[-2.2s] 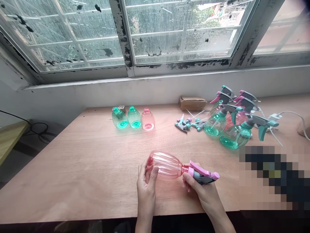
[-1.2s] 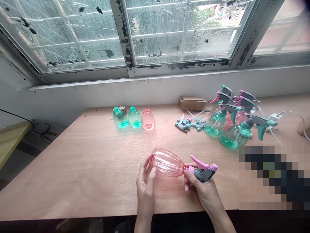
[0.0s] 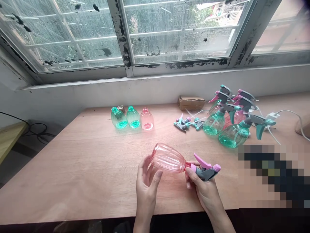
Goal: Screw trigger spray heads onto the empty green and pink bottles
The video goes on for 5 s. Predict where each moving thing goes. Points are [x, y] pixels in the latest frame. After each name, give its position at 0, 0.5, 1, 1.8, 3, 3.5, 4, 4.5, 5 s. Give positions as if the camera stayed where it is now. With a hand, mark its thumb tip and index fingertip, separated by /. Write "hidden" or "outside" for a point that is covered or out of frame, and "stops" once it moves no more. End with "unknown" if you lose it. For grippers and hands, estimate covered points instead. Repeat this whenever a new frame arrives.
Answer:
pink and grey trigger spray head: [205, 170] [206, 169] [199, 174] [204, 171] [204, 170] [203, 175] [204, 171] [200, 173] [200, 173]
left hand: [159, 167]/[149, 156] [163, 168]/[153, 154] [158, 165]/[148, 154] [161, 167]/[147, 154] [164, 168]/[151, 153] [163, 168]/[150, 154] [168, 172]/[150, 153] [161, 167]/[147, 154] [158, 166]/[147, 157]
right hand: [186, 167]/[187, 164] [188, 166]/[188, 164] [180, 172]/[182, 170] [185, 167]/[187, 164] [185, 167]/[186, 163] [183, 171]/[184, 164] [184, 168]/[186, 162] [181, 170]/[181, 163] [182, 170]/[182, 163]

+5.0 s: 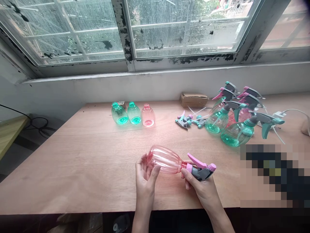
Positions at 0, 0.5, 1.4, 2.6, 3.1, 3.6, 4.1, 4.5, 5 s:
right hand: [182, 167]/[183, 160] [183, 167]/[185, 164] [181, 170]/[184, 166] [184, 167]/[185, 163] [185, 166]/[187, 159] [180, 172]/[182, 169] [184, 168]/[185, 161] [182, 170]/[184, 165] [185, 167]/[186, 161]

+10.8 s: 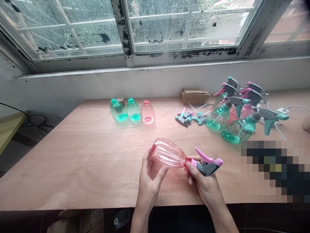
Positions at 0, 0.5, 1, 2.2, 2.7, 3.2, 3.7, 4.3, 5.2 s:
left hand: [166, 164]/[154, 146] [165, 163]/[153, 146] [166, 163]/[151, 146] [163, 162]/[151, 147] [163, 161]/[149, 147] [165, 163]/[151, 146] [168, 165]/[155, 147] [165, 163]/[157, 151] [164, 162]/[156, 153]

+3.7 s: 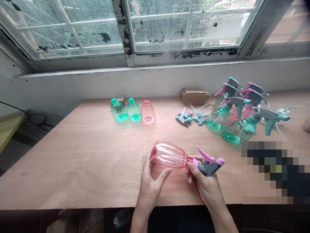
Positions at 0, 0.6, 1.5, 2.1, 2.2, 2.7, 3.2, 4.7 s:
left hand: [169, 165]/[156, 147] [165, 163]/[157, 151] [164, 162]/[156, 152] [164, 161]/[153, 149] [163, 161]/[154, 149] [170, 166]/[152, 146] [169, 166]/[152, 146] [163, 162]/[152, 149]

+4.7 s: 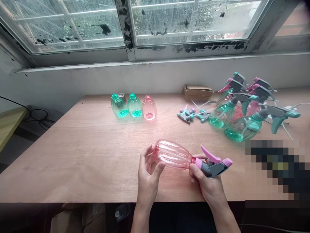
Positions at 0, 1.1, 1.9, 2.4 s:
pink ribbed plastic bottle: [174, 155] [176, 150] [167, 152] [155, 171]
pink and grey trigger spray head: [214, 165] [215, 162] [202, 167] [198, 193]
left hand: [164, 158]/[153, 146] [161, 157]/[151, 143] [157, 155]/[147, 145] [139, 161]/[146, 150]
right hand: [191, 163]/[194, 158] [193, 159]/[196, 162] [182, 164]/[185, 162] [177, 190]/[179, 179]

